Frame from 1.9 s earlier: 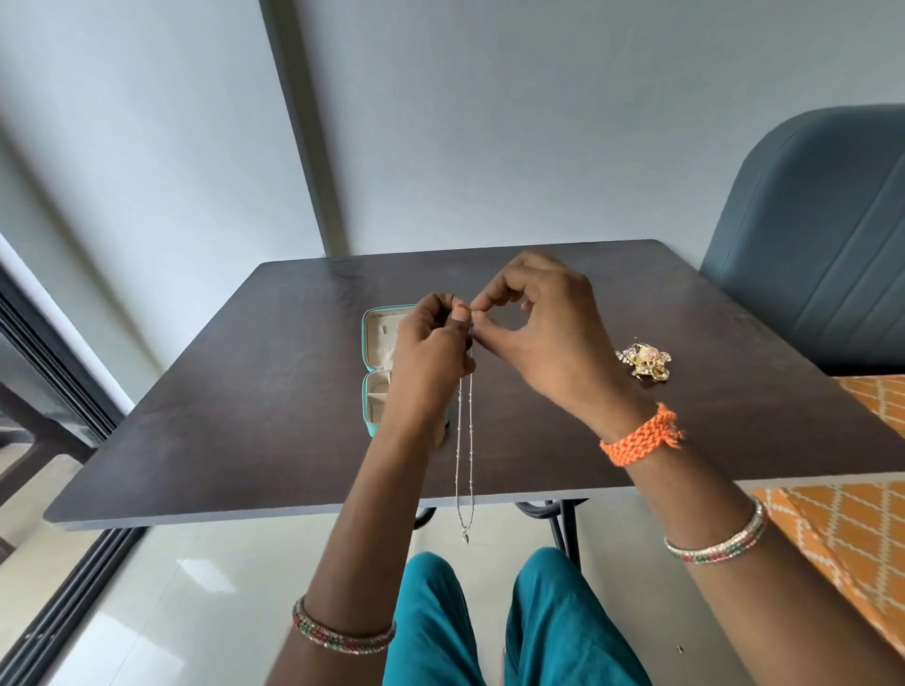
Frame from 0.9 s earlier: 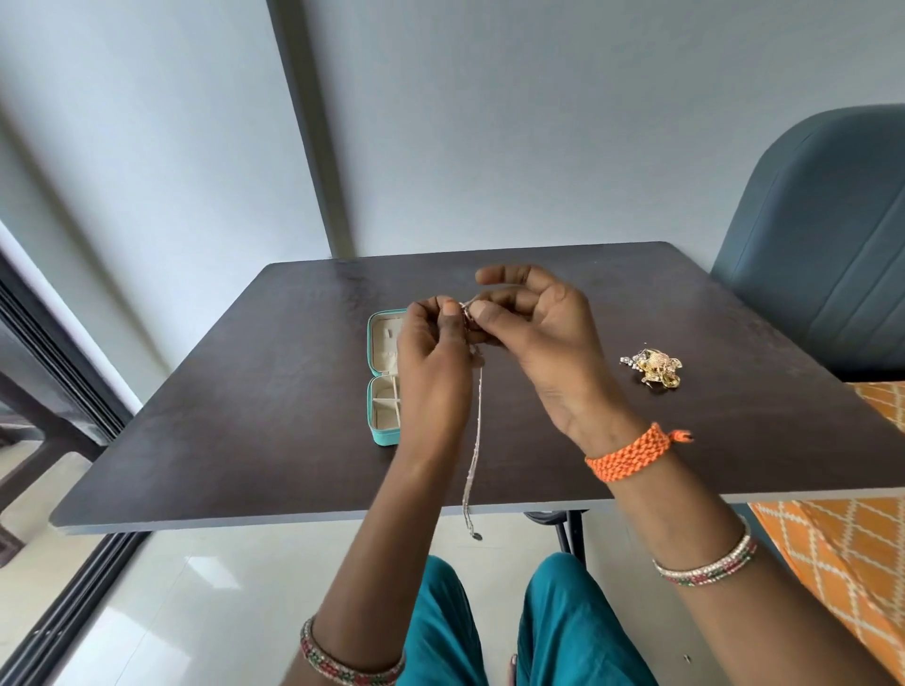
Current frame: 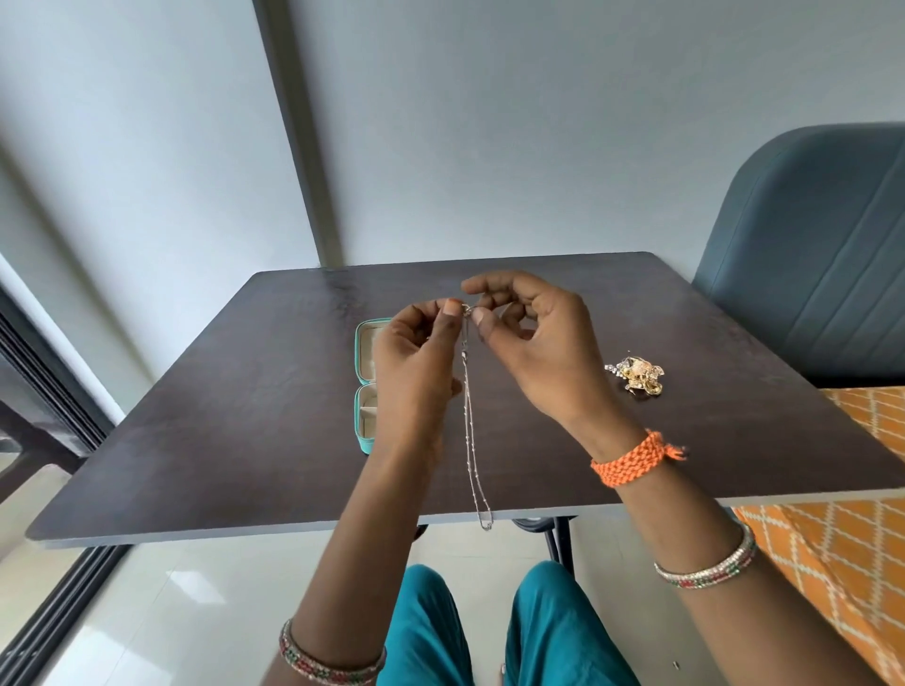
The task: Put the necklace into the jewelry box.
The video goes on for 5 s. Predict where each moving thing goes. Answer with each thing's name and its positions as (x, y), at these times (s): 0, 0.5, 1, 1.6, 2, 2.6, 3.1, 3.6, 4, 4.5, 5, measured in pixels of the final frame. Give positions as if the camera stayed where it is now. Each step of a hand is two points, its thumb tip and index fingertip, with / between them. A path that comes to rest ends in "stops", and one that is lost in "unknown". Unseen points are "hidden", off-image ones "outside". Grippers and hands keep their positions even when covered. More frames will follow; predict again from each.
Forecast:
silver chain necklace with round pendant: (470, 421) (466, 430) (481, 434) (469, 433) (484, 409) (520, 362) (519, 334) (535, 309) (536, 337) (532, 344) (507, 339)
left hand: (451, 303)/(463, 316) (434, 317)/(453, 330) (480, 321)/(485, 334) (481, 307)/(481, 295) (484, 259)/(460, 260) (503, 372)/(523, 379) (512, 394)/(533, 411) (497, 410)/(518, 422) (496, 433)/(499, 430) (485, 414)/(488, 407) (442, 400)/(446, 403)
right hand: (475, 311)/(465, 285) (477, 307)/(470, 307) (483, 306)/(474, 310) (486, 299)/(469, 319) (491, 273)/(490, 279) (517, 230)/(516, 234) (527, 226)/(528, 228) (585, 196)/(582, 191) (584, 230)/(582, 225) (585, 265)/(584, 259) (565, 280)/(562, 271)

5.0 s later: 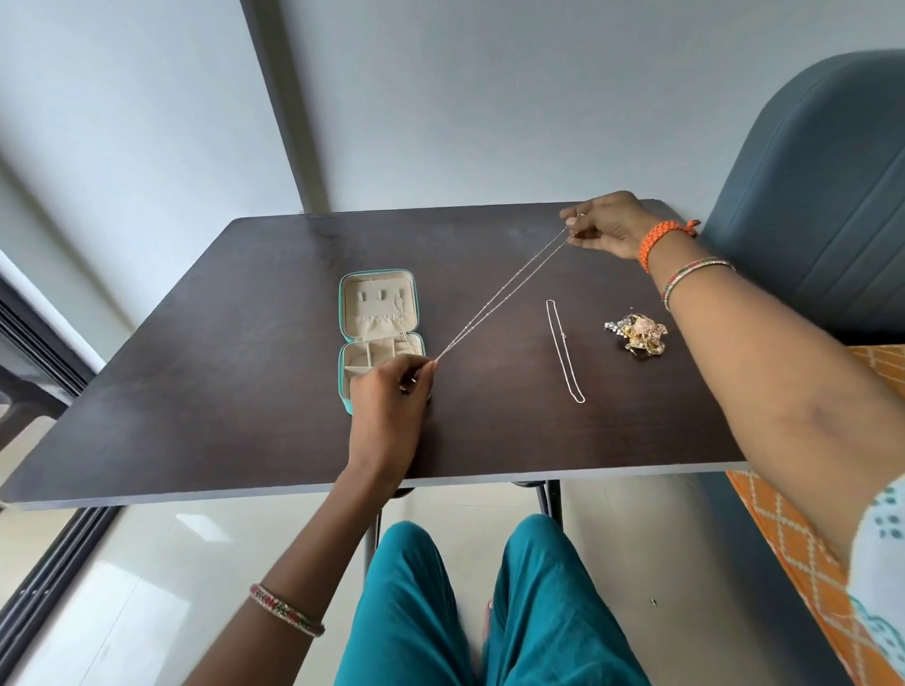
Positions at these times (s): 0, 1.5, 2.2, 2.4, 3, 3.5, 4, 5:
silver chain necklace with round pendant: (502, 294) (529, 315) (517, 329) stops
left hand: (431, 360)/(435, 364) (488, 389)/(478, 394) (518, 457)/(531, 437) (523, 462)/(534, 434) (547, 397)/(528, 405) (548, 398)/(529, 404) (511, 374)/(503, 383) (347, 325)/(334, 318)
right hand: (567, 230)/(564, 219) (575, 243)/(571, 245) (507, 263)/(504, 263) (506, 263)/(504, 262) (503, 265)/(503, 262) (503, 260)/(505, 260) (488, 245)/(484, 248) (406, 298)/(407, 297)

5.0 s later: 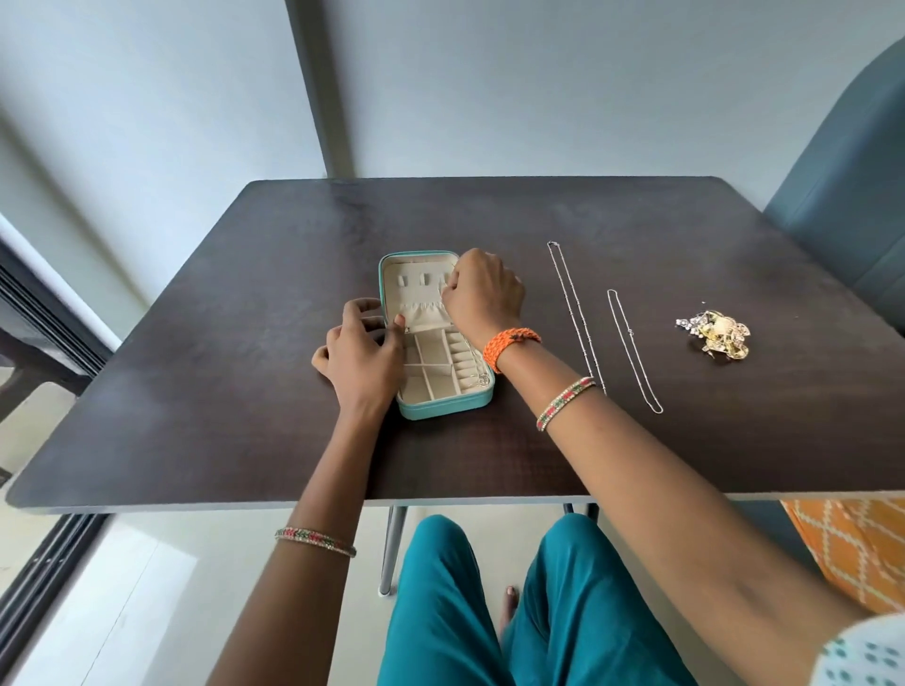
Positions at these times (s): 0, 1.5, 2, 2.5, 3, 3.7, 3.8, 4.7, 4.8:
thin silver necklace with heart pendant: (448, 293) (442, 286) (476, 252) (508, 214) (602, 242) (577, 338) (584, 369) (627, 341) (631, 342)
left hand: (391, 313)/(376, 304) (391, 315)/(371, 305) (393, 315)/(373, 306) (413, 189)/(409, 179) (453, 203)/(467, 238) (424, 259)/(445, 274) (463, 268)/(483, 255) (575, 322)/(581, 324) (565, 314)/(577, 322)
right hand: (456, 283)/(456, 282) (444, 244)/(452, 254) (474, 165)/(472, 179) (491, 94)/(497, 101) (596, 53)/(604, 23) (692, 213)/(725, 194) (668, 240)/(693, 230) (615, 303)/(658, 156) (634, 292)/(691, 140)

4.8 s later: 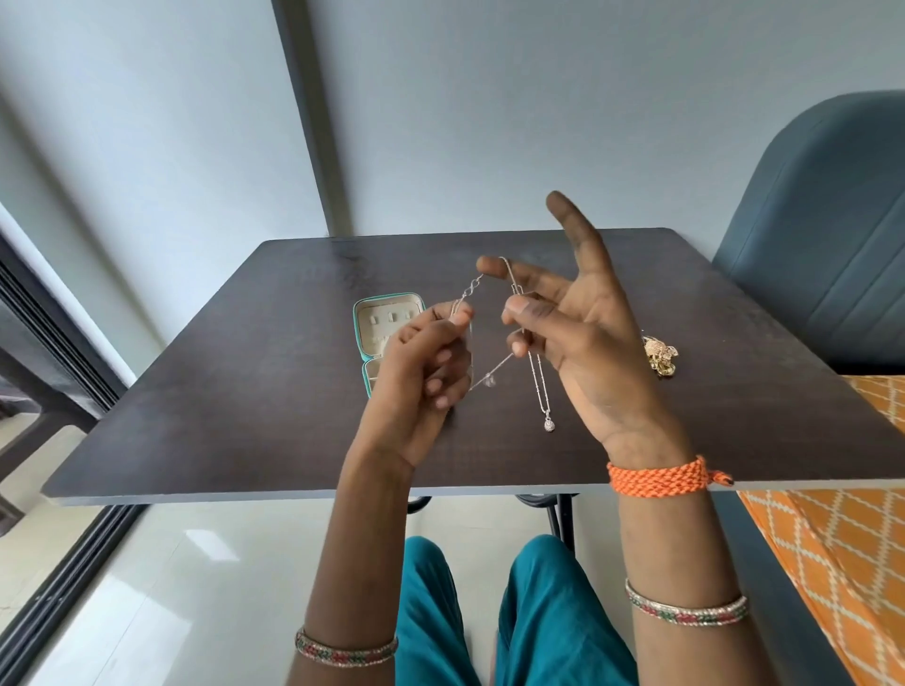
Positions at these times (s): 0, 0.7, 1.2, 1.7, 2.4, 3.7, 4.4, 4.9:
thin silver necklace with heart pendant: (484, 325) (493, 324) (464, 343) (486, 311) (500, 311) (460, 323) (460, 306) (465, 291)
left hand: (470, 320)/(471, 322) (423, 286)/(443, 276) (444, 267)/(462, 257) (464, 262)/(470, 270) (498, 260)/(480, 290) (472, 269)/(486, 294) (449, 254)/(448, 288) (436, 240)/(438, 268)
right hand: (507, 300)/(539, 200) (552, 285)/(582, 277) (465, 329)/(435, 329) (480, 268)/(472, 255) (506, 263)/(508, 225) (471, 303)/(463, 301) (467, 314)/(477, 315) (472, 298)/(471, 303)

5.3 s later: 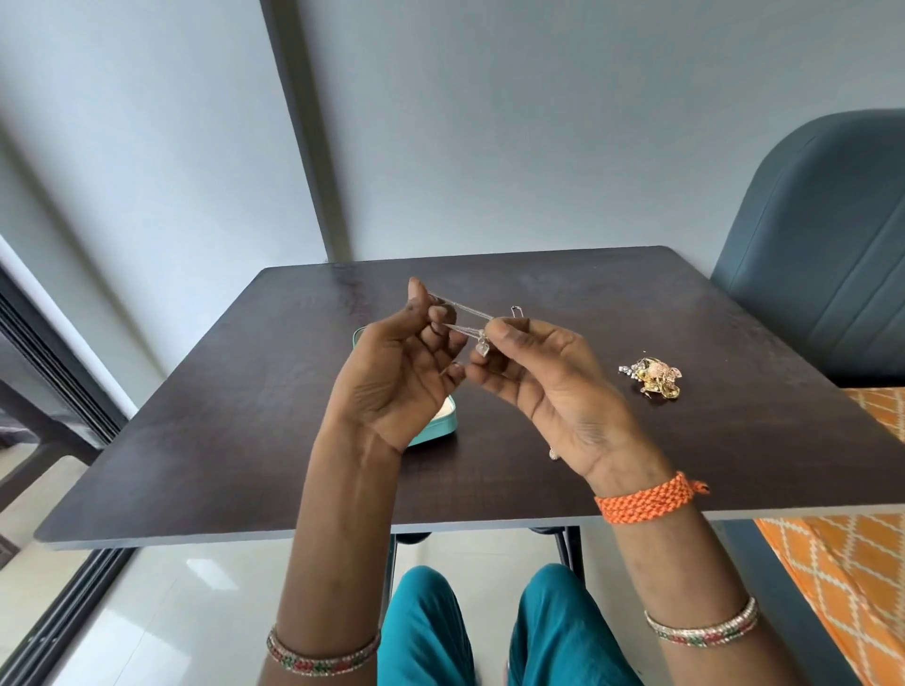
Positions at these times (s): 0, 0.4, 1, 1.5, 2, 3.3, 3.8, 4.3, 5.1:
thin silver necklace with heart pendant: (471, 325) (476, 328) (449, 349) (479, 356) (480, 364) (478, 330) (478, 313) (493, 309) (457, 303)
left hand: (430, 278)/(439, 308) (453, 281)/(454, 311) (448, 307)/(467, 307) (493, 330)/(502, 350) (474, 328)/(484, 356) (467, 332)/(440, 333) (468, 296)/(463, 284) (486, 289)/(476, 304) (457, 258)/(480, 270)
right hand: (494, 333)/(485, 335) (532, 314)/(526, 307) (466, 337)/(460, 339) (476, 311)/(462, 305) (479, 351)/(464, 328) (491, 307)/(477, 311) (474, 285)/(461, 300) (483, 274)/(496, 318) (474, 316)/(466, 312)

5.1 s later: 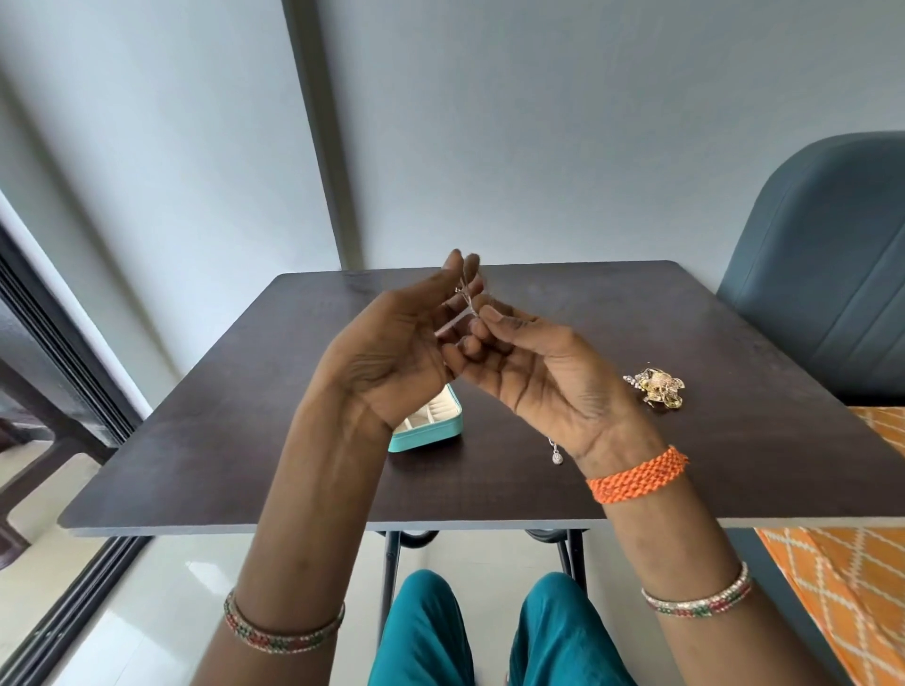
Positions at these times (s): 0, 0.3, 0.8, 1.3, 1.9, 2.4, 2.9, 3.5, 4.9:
thin silver necklace with heart pendant: (465, 306) (491, 304) (505, 304) (495, 320) (486, 324) (446, 355) (429, 358) (418, 352) (391, 357)
left hand: (466, 264)/(488, 275) (491, 296)/(511, 282) (493, 275)/(530, 282) (483, 292)/(505, 309) (487, 327)/(504, 335) (437, 345)/(455, 380) (428, 379)/(451, 386) (420, 357)/(444, 381) (376, 341)/(384, 350)
right hand: (481, 318)/(473, 314) (510, 313)/(477, 313) (516, 286)/(518, 285) (502, 293)/(501, 301) (478, 286)/(473, 302) (432, 336)/(431, 348) (427, 329)/(429, 342) (412, 330)/(414, 349) (386, 343)/(384, 340)

